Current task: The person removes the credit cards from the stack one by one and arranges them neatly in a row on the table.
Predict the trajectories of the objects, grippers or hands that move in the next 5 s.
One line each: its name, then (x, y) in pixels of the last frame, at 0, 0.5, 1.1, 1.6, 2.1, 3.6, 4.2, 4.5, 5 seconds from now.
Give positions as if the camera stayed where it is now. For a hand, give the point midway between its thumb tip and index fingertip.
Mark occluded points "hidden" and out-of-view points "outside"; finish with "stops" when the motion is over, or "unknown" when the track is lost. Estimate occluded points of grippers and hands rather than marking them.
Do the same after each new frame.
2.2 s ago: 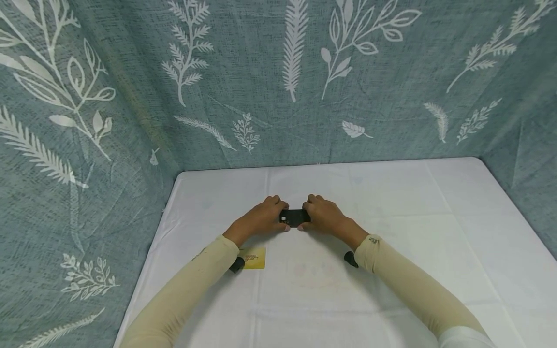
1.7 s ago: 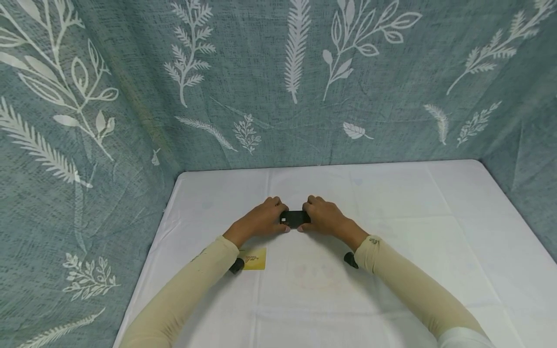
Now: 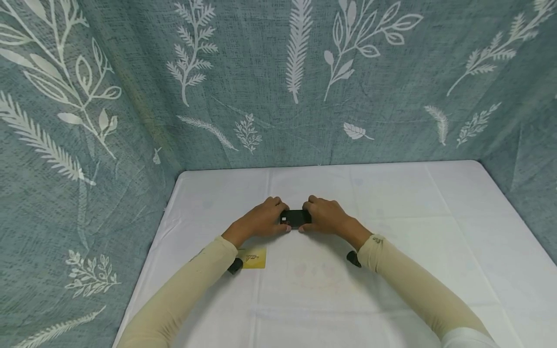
black credit card: (296, 219) (295, 220) (295, 221) (295, 222) (295, 223) (295, 227) (294, 228) stops
left hand: (278, 218) (278, 220) (278, 222) (277, 222) (277, 224) (276, 228) (275, 230) stops

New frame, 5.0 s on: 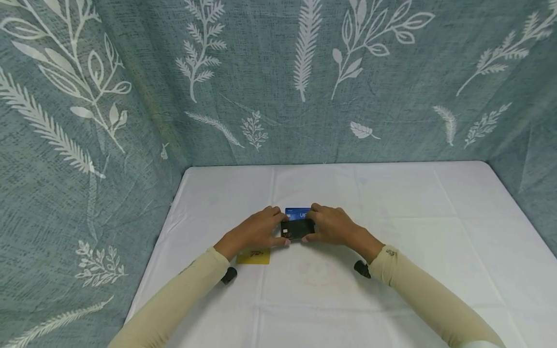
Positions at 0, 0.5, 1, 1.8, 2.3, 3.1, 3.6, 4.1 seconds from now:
black credit card: (298, 229) (297, 230) (295, 232) (293, 234) (295, 237) (292, 240) stops
left hand: (278, 230) (278, 232) (276, 233) (273, 235) (274, 237) (272, 242) stops
right hand: (292, 228) (292, 230) (291, 232) (289, 233) (290, 235) (289, 240) (288, 243) (289, 245)

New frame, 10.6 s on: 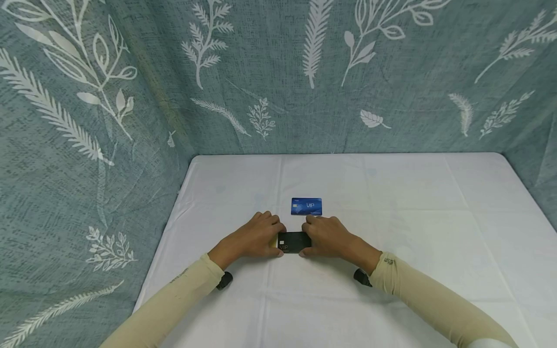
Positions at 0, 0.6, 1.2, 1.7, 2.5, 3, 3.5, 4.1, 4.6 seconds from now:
left hand: (273, 241) (273, 241) (273, 240) (273, 241) (272, 241) (275, 237) (279, 223) (281, 212) (283, 207)
right hand: (291, 242) (292, 241) (292, 241) (292, 242) (291, 242) (293, 238) (298, 224) (303, 216) (304, 210)

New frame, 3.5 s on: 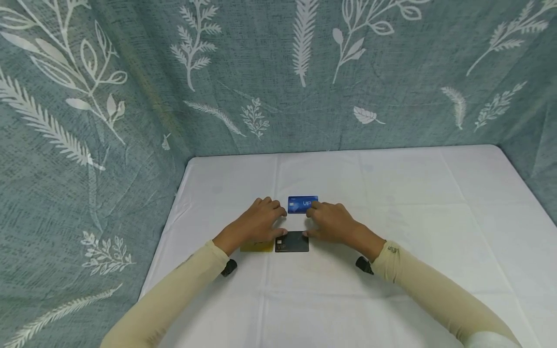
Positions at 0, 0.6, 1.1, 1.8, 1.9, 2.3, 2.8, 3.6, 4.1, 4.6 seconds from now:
left hand: (275, 223) (277, 212) (278, 207) (282, 205) stops
right hand: (294, 224) (299, 215) (300, 209) (301, 205) stops

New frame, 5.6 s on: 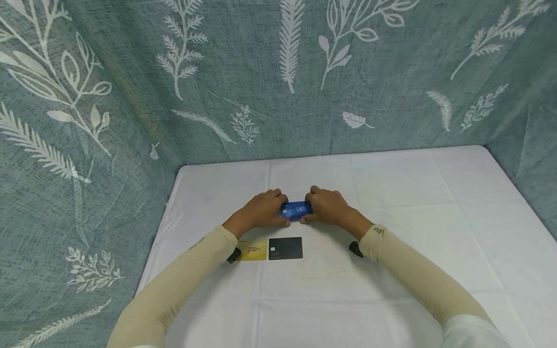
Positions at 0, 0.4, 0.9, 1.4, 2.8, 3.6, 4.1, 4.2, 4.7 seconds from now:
blue credit card: (297, 211) (297, 210) (296, 211) (297, 212) (300, 215) (303, 219) (304, 222) stops
left hand: (278, 212) (278, 211) (278, 213) (278, 215) (281, 219) (283, 221) (284, 224) stops
right hand: (293, 211) (292, 210) (293, 211) (293, 212) (296, 215) (299, 219) (300, 221) stops

